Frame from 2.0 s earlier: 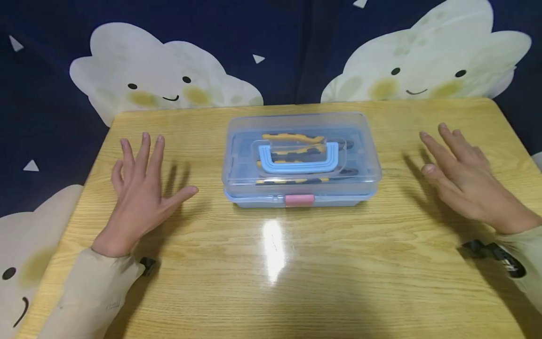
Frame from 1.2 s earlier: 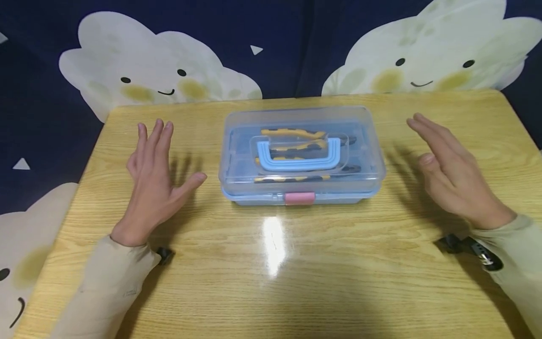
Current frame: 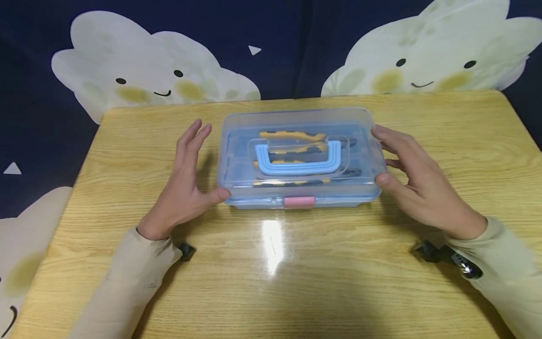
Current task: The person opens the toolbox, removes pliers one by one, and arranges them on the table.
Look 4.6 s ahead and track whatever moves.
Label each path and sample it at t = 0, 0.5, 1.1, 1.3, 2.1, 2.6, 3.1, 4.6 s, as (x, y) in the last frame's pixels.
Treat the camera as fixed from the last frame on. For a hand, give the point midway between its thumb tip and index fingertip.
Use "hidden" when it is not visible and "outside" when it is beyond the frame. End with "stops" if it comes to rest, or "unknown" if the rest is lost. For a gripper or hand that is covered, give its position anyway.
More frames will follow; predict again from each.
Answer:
left hand: (221, 157) (235, 159) (234, 153) (237, 155) stops
right hand: (375, 152) (374, 154) (376, 153) (372, 152) (349, 212) (321, 224) (310, 217) (306, 208)

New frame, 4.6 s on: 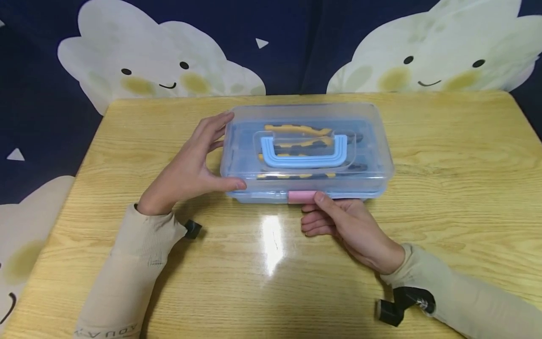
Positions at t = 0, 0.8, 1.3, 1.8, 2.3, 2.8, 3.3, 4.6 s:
right hand: (310, 203) (310, 204) (310, 204) (310, 207) (309, 207) (310, 211) (310, 214) (312, 232)

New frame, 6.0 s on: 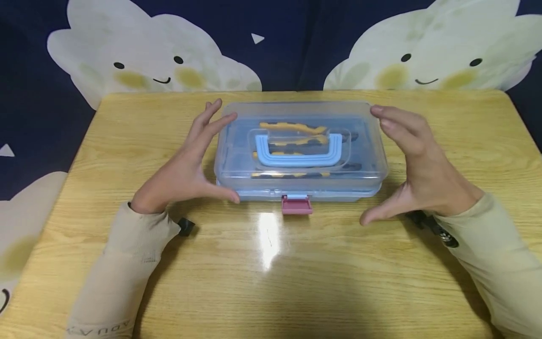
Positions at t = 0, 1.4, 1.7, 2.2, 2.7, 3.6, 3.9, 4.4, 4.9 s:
blue plastic toolbox with clear lid: (301, 153) (301, 152) (302, 152) (302, 152) (303, 151) (305, 157) stops
left hand: (240, 159) (245, 167) (246, 166) (245, 166) (247, 164) (249, 172) (251, 179) (250, 178) (246, 170)
right hand: (371, 178) (360, 167) (358, 165) (357, 163) (359, 160) (365, 167) (368, 173) (369, 169) (372, 158)

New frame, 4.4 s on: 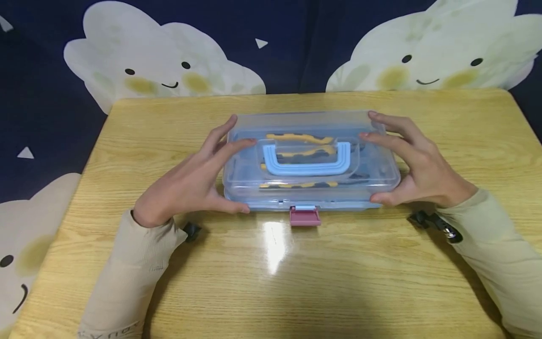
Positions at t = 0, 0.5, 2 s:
left hand: (255, 177) (251, 169) (235, 146)
right hand: (370, 167) (372, 156) (373, 123)

